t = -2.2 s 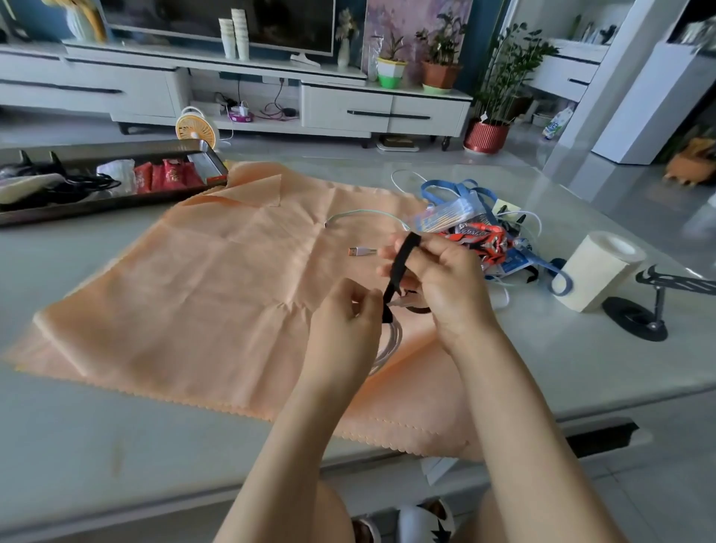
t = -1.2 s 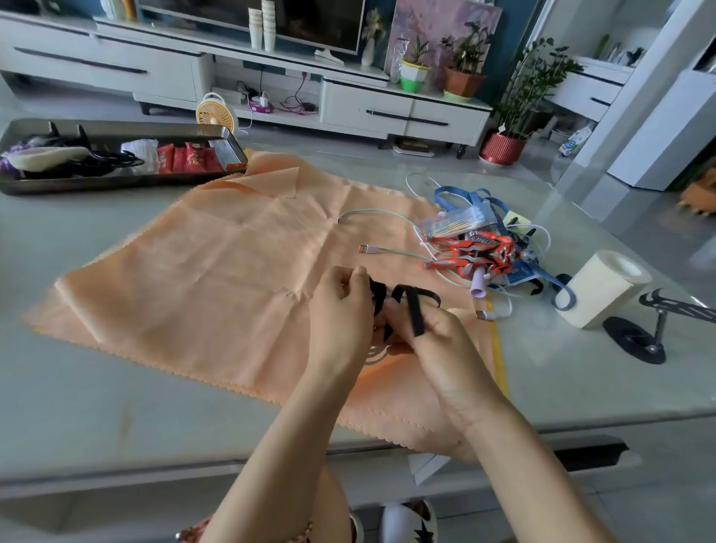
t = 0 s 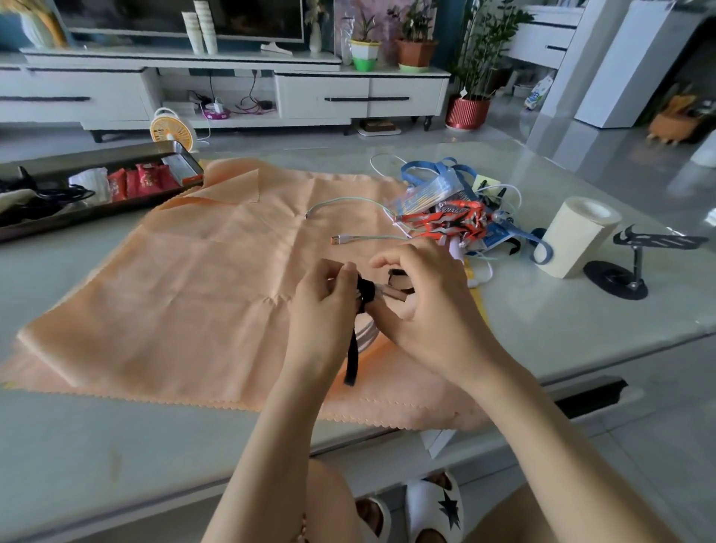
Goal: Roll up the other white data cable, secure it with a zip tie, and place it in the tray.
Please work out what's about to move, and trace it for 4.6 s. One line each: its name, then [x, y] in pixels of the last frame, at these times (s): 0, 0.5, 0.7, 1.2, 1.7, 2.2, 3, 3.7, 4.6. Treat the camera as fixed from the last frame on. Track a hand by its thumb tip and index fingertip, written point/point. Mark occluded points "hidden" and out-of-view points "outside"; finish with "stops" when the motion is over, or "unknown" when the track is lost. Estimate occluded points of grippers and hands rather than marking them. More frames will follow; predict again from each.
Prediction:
white data cable: [367, 328] [376, 330] [384, 328] [391, 323] [378, 339] [379, 324] [358, 308] [370, 282] [405, 357]
black cable tie: [360, 302] [375, 294] [377, 295] [391, 273] [376, 284] [375, 276] [358, 270] [359, 266] [405, 305]
left hand: [345, 263]/[357, 283] [357, 259]/[366, 280] [362, 263]/[365, 285] [375, 257]/[374, 288] [343, 277]/[355, 297] [337, 269]/[347, 288] [314, 262]/[328, 279] [330, 233]/[340, 256] [398, 271]/[392, 296]
right hand: [368, 296]/[374, 271] [372, 302]/[357, 290] [388, 282]/[359, 298] [377, 251]/[377, 226] [371, 258]/[366, 251] [380, 291]/[370, 265] [411, 263]/[415, 287] [376, 279]/[372, 312] [386, 322]/[387, 293]

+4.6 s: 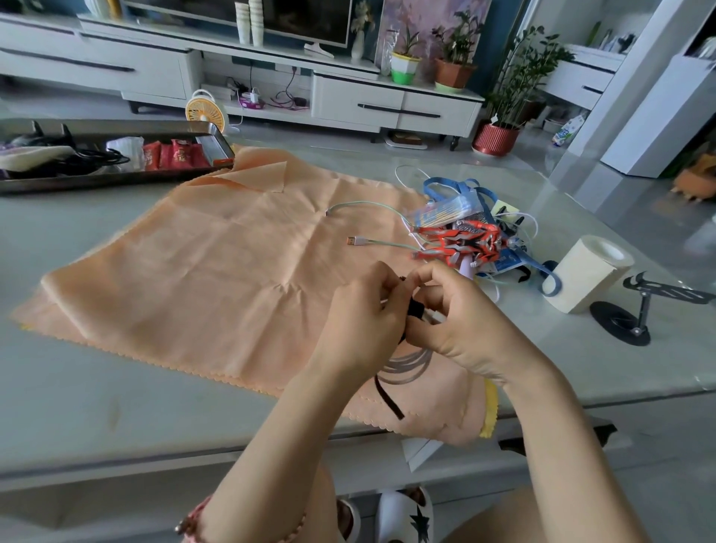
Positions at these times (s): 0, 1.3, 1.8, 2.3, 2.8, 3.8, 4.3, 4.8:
white data cable: [405, 360] [404, 348] [371, 323] [388, 341] [400, 328] [277, 273] [175, 178] [138, 160]
black cable tie: [413, 310] [405, 281] [355, 280] [387, 286] [399, 289] [266, 250] [176, 167] [147, 155]
left hand: [410, 277]/[402, 300] [375, 275]/[380, 299] [326, 251]/[335, 271] [373, 258]/[381, 275] [385, 263]/[391, 273] [242, 230]/[266, 244] [84, 175]/[91, 170] [88, 201]/[94, 190]
right hand: [392, 324]/[397, 296] [395, 268]/[400, 266] [389, 316]/[342, 279] [376, 295]/[377, 275] [374, 302]/[376, 268] [266, 249]/[250, 238] [175, 152]/[169, 157] [197, 200]/[192, 194]

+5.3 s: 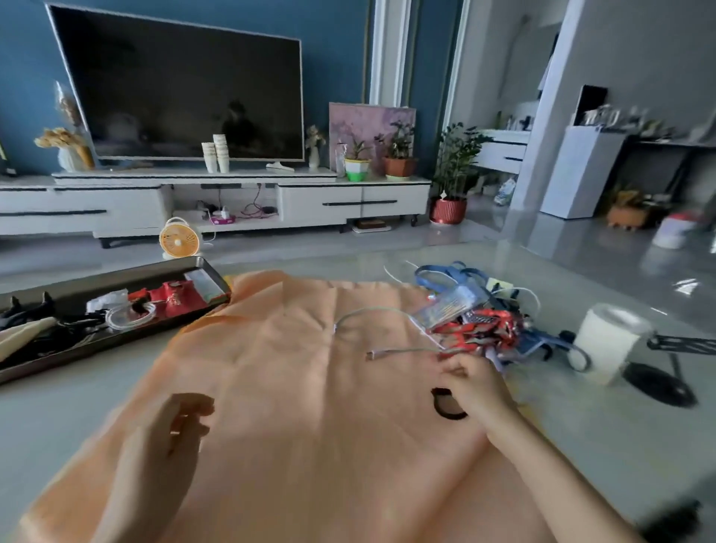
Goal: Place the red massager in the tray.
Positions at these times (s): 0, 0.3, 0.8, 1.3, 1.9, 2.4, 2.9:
red and silver action figure: [479, 329] [479, 329] [479, 329] [501, 328] [303, 404] [213, 406] [196, 279]
left hand: [192, 422]/[217, 407] [384, 394]/[405, 392] [389, 409]/[416, 408] [392, 388]/[406, 390] [248, 350]/[272, 347] [176, 359]/[192, 365] [107, 351]/[156, 351]
right hand: [442, 379]/[436, 378] [505, 381]/[496, 373] [511, 347]/[515, 300] [508, 358]/[522, 314] [304, 458]/[323, 375] [187, 449]/[220, 394] [192, 302]/[209, 281]

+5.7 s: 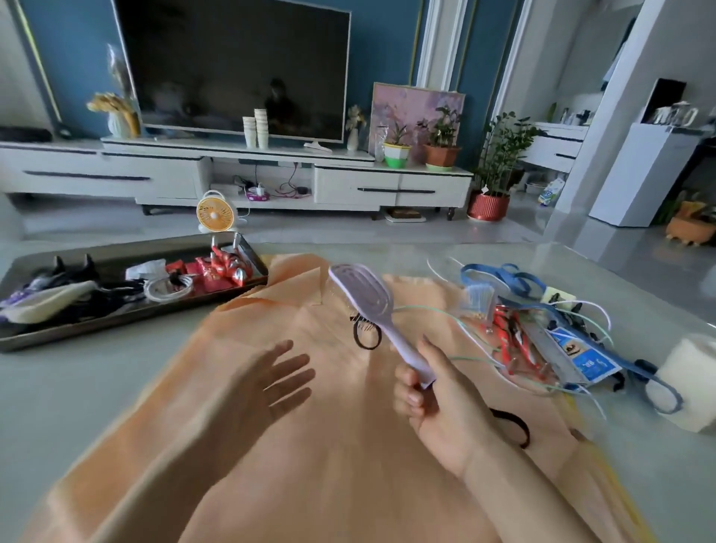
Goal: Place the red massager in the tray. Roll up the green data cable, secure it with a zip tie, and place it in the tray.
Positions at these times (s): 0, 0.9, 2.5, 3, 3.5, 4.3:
lilac hairbrush: [378, 313] [165, 256] [186, 269] [186, 269] [186, 269] hidden
black cable tie: [366, 333] [157, 348] [412, 392] [412, 392] [412, 392] hidden
red and silver action figure: [514, 339] [514, 339] [514, 339] [545, 301] [399, 296] [113, 262]
left hand: [282, 350]/[304, 345] [159, 344]/[168, 341] [402, 409]/[407, 384] [365, 392]/[381, 389] [170, 351]/[185, 340] [114, 363]/[129, 351]
right hand: [414, 335]/[392, 341] [177, 262]/[189, 250] [529, 350]/[533, 351] [585, 326]/[576, 326] [423, 301]/[413, 317] [105, 274]/[117, 270]

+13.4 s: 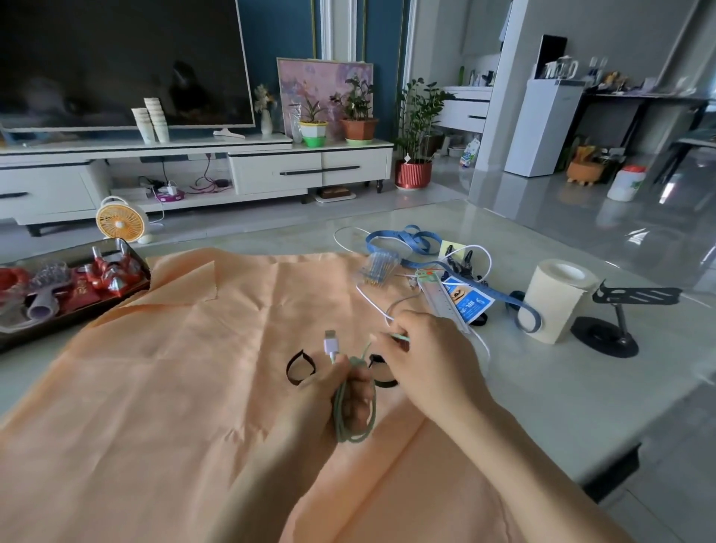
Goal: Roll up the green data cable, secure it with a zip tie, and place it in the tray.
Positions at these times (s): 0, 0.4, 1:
green data cable: [356, 401] [341, 387] [320, 366]

